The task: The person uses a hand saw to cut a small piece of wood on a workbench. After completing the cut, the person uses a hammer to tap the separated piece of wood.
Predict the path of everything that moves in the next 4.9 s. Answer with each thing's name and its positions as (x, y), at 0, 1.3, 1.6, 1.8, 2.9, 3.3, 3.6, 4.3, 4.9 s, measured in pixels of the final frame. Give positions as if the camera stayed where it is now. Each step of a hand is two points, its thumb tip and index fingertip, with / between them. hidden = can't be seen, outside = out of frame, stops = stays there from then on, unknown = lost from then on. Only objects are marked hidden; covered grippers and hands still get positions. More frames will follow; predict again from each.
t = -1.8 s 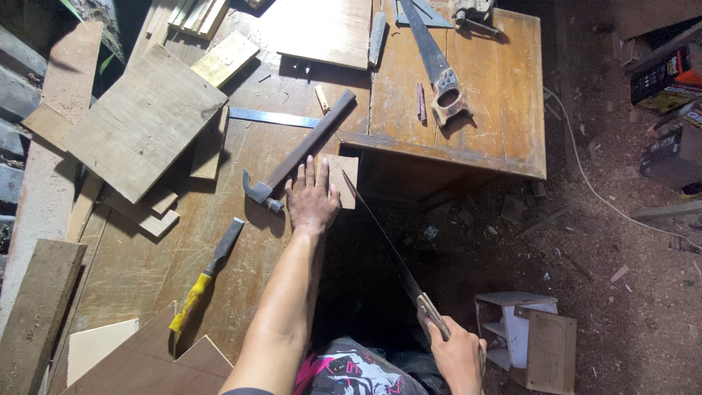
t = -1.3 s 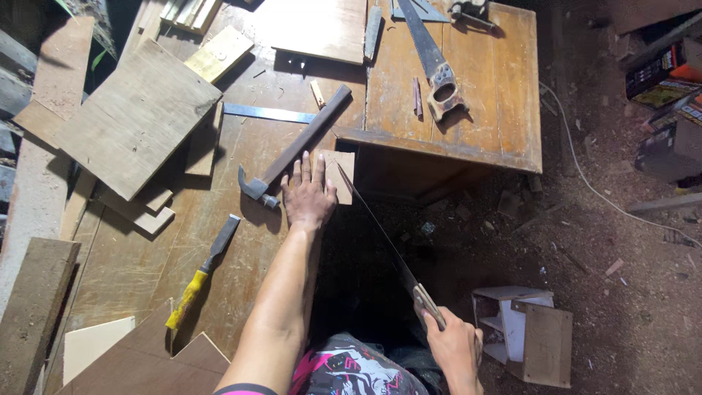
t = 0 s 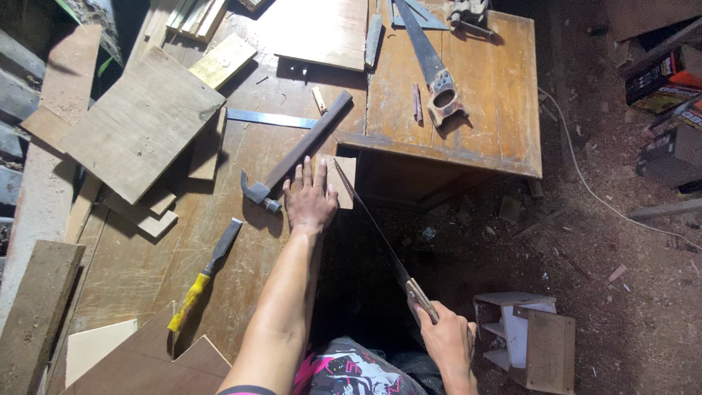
hand saw with dark blade and wooden handle: (396, 260) (401, 266) (397, 260) (405, 272) (397, 258) (398, 259) (398, 258) (400, 266) (398, 259)

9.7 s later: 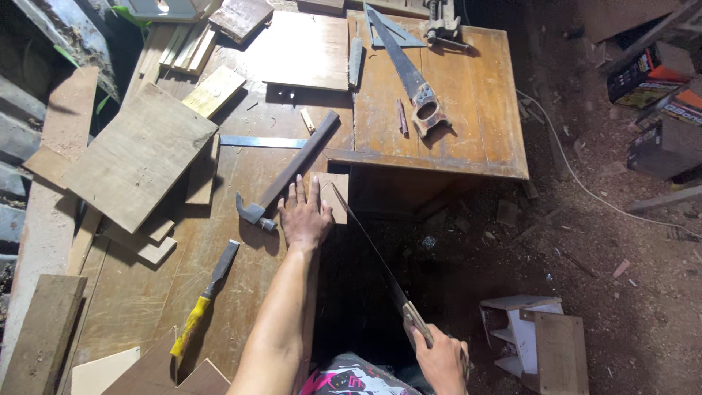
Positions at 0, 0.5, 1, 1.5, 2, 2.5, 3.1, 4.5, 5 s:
hand saw with dark blade and wooden handle: (394, 282) (394, 283) (403, 280) (409, 254) (382, 222) (351, 243) (343, 257) (366, 233) (363, 233)
small square plywood piece: (328, 197) (326, 198) (327, 201) (322, 203) (301, 242) (279, 291) (295, 293) stops
left hand: (325, 202)/(314, 176) (324, 208)/(310, 178) (326, 210)/(308, 181) (322, 210)/(305, 182) (307, 248)/(276, 244) (292, 295)/(256, 307) (303, 295)/(270, 307) stops
right hand: (415, 328)/(421, 335) (418, 329)/(422, 329) (432, 319)/(436, 319) (444, 295)/(445, 290) (431, 240)/(425, 236) (403, 238)/(396, 234) (393, 237)/(371, 228) (410, 207)/(383, 212) (409, 210)/(383, 213)

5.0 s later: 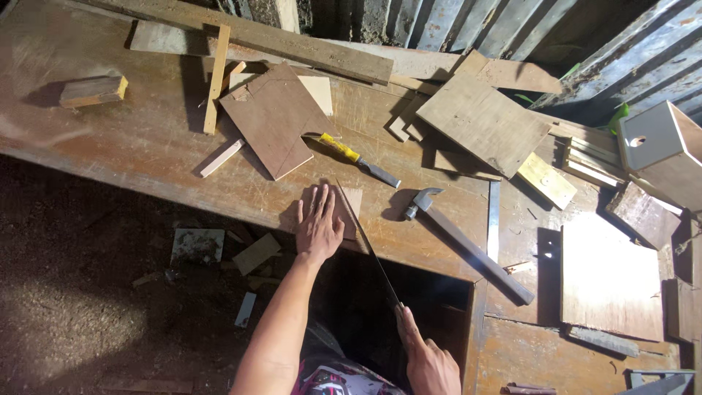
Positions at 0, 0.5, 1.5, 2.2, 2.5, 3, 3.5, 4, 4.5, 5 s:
hand saw with dark blade and wooden handle: (388, 284) (393, 296) (394, 301) (392, 299) (393, 306) (391, 301) (395, 305) (396, 314) (501, 297) (556, 242)
small square plywood piece: (337, 211) (336, 211) (335, 208) (334, 210) (335, 209) (335, 206) (333, 203) (334, 205) (339, 205) (357, 218)
left hand: (339, 220)/(331, 190) (339, 218)/(331, 188) (338, 215)/(327, 186) (337, 216)/(330, 185) (338, 216)/(329, 185) (338, 213)/(328, 183) (336, 212)/(325, 182) (337, 213)/(327, 182) (344, 213)/(332, 183) (357, 200)/(341, 187)
right hand: (414, 343)/(409, 308) (420, 359)/(415, 321) (431, 369)/(418, 328) (418, 362)/(414, 324) (419, 370)/(416, 332) (417, 367)/(415, 329) (421, 369)/(420, 332) (422, 374)/(433, 337) (497, 354)/(513, 337) (551, 303)/(572, 296)

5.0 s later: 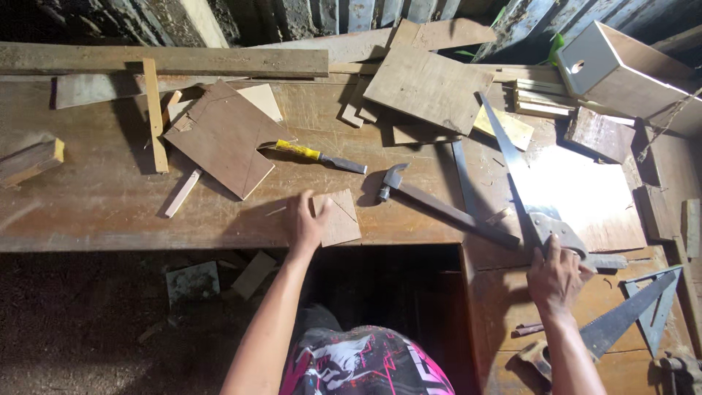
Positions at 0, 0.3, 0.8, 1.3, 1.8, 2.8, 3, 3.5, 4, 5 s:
hand saw with dark blade and wooden handle: (528, 192) (526, 187) (509, 194) (430, 193) (386, 228) (388, 280) (387, 281) (385, 285) (390, 289) (384, 287)
small square plywood piece: (336, 217) (340, 222) (339, 229) (320, 221) (302, 223) (314, 218) stops
left hand: (329, 201)/(311, 192) (306, 167)/(307, 178) (337, 255)/(342, 207) (319, 227)/(303, 198) (306, 229)/(285, 202) (311, 222)/(292, 197) stops
right hand: (536, 250)/(553, 239) (524, 246)/(544, 229) (492, 250)/(509, 238) (429, 255)/(439, 241) (421, 286)/(426, 264) (438, 343)/(421, 307) (439, 344)/(418, 309) (435, 350)/(415, 309) (442, 354)/(418, 310) (432, 351)/(415, 313)

